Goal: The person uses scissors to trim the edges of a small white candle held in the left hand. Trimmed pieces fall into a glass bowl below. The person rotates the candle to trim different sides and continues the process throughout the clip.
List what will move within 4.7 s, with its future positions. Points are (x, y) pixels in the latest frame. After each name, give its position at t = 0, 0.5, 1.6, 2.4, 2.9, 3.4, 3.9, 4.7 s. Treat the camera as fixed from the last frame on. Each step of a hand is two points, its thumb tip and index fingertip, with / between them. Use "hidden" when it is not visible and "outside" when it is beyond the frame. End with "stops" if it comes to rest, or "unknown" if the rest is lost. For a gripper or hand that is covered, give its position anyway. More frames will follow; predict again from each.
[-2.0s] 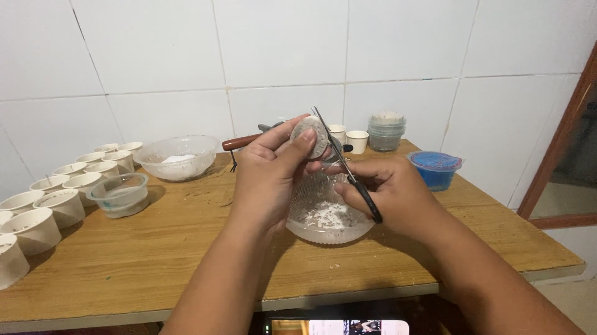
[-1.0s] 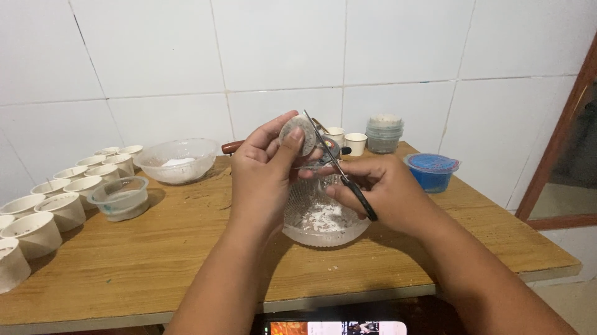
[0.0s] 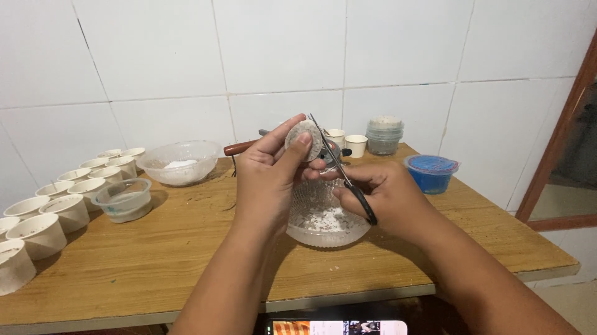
small round white candle: (304, 140) (302, 139) (310, 155) (311, 159) (305, 152) (304, 140) (314, 143) (311, 145)
black-handled scissors: (343, 174) (343, 173) (351, 159) (355, 169) (365, 165) (358, 166) (358, 172) (353, 175)
left hand: (308, 139)/(301, 121) (305, 138)/(299, 120) (316, 165)/(312, 149) (317, 168)/(315, 153) (306, 155)/(301, 145) (307, 141)/(303, 120) (312, 144)/(307, 130) (311, 141)/(309, 133)
right hand: (329, 191)/(323, 171) (331, 191)/(324, 172) (337, 178)/(360, 180) (353, 184)/(361, 192) (360, 184)/(361, 191) (345, 189)/(345, 172) (344, 193)/(339, 171) (339, 193)/(330, 171)

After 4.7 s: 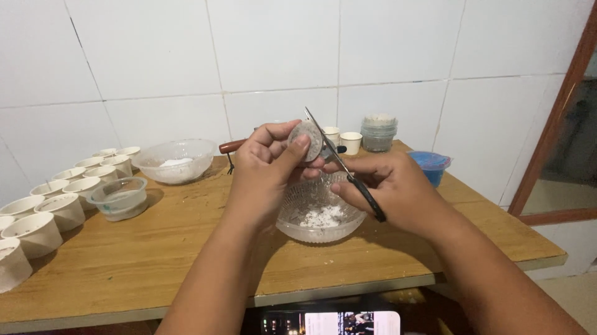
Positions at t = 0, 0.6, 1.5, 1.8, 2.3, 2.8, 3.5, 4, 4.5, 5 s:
small round white candle: (305, 140) (302, 144) (295, 141) (300, 142) (301, 147) (294, 144) (295, 136) (300, 140) stops
left hand: (305, 137)/(303, 129) (304, 140)/(299, 135) (296, 138)/(295, 119) (297, 140)/(296, 131) (298, 143)/(297, 136) (296, 139)/(296, 123) (293, 136)/(290, 126) (300, 135)/(294, 131) stops
right hand: (333, 188)/(324, 167) (342, 197)/(332, 177) (336, 188)/(330, 176) (326, 195)/(322, 175) (341, 196)/(332, 177) (340, 192)/(332, 197) (333, 193)/(324, 190) (325, 194)/(318, 183) (324, 194)/(321, 194) (319, 195)/(311, 179)

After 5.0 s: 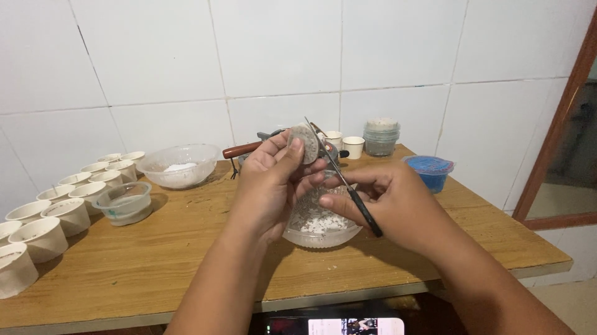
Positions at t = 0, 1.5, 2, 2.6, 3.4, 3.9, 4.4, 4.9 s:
black-handled scissors: (345, 182) (348, 191) (363, 172) (354, 175) (358, 177) (350, 182) stops
left hand: (302, 142)/(301, 136) (303, 144)/(296, 138) (305, 149)/(298, 137) (312, 157)/(306, 147) (308, 150)/(297, 126) (299, 140)/(286, 123) (305, 144)/(297, 125) (309, 146)/(302, 127)
right hand: (323, 200)/(314, 184) (334, 203)/(325, 210) (337, 182)/(337, 195) (336, 197)/(339, 173) (336, 192)/(335, 192) (330, 201)/(333, 195) (331, 200)/(329, 190) (336, 203)/(334, 200)

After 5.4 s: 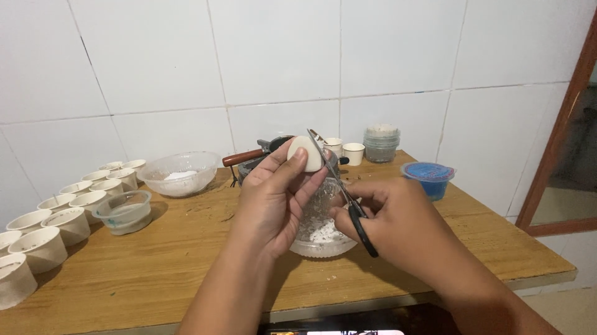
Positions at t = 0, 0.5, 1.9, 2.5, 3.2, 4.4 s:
small round white candle: (304, 154) (301, 156) (303, 158) (302, 159) (305, 168) (302, 170)
left hand: (305, 154)/(303, 141) (302, 156)/(298, 145) (304, 158)/(301, 144) (303, 158)/(300, 145) (307, 166)/(308, 151) (306, 166)/(298, 147)
right hand: (338, 215)/(332, 221) (346, 218)/(355, 234) (347, 217)/(348, 228) (338, 219)/(339, 233) (334, 216)/(341, 232) (319, 226)/(342, 240)

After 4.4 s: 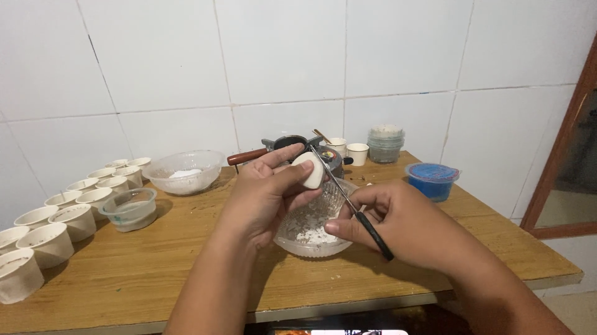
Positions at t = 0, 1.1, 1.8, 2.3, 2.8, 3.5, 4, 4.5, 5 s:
small round white candle: (308, 169) (306, 170) (304, 166) (302, 163) (309, 159) (303, 161) (305, 161) (291, 154) (299, 154)
left hand: (312, 166)/(303, 147) (311, 164)/(304, 146) (309, 162)/(302, 142) (304, 158)/(299, 139) (306, 152)/(308, 148) (302, 152)/(304, 151) (306, 152)/(302, 148) (289, 144)/(284, 139) (299, 153)/(284, 133)
right hand: (325, 226)/(347, 240) (326, 227)/(340, 240) (321, 223)/(338, 238) (321, 222)/(346, 237) (320, 221)/(334, 231) (319, 221)/(343, 233) (322, 218)/(342, 229) (323, 209)/(337, 224) (321, 211)/(333, 224)

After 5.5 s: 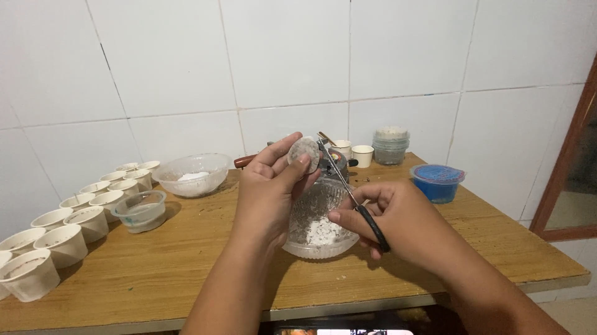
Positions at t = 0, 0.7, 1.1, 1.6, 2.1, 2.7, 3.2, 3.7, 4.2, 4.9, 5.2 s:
small round white candle: (303, 154) (302, 153) (309, 156) (313, 162) (311, 164) (313, 163) (313, 165) (309, 164) stops
left hand: (308, 156)/(300, 135) (306, 152)/(291, 128) (312, 155)/(302, 137) (316, 157)/(300, 149) (318, 158)/(303, 154) (318, 159)/(304, 153) (316, 158)/(303, 154) (314, 158)/(302, 154) (316, 157)/(304, 153) (317, 158)/(304, 152) (313, 158)/(299, 152)
right hand: (327, 214)/(339, 226) (325, 214)/(335, 226) (326, 213)/(338, 226) (327, 212)/(336, 231) (325, 217)/(332, 230) (325, 209)/(351, 241) (327, 215)/(338, 231) (324, 216)/(342, 238) (324, 215)/(338, 235) (323, 218)/(343, 239) (323, 220)/(348, 240)

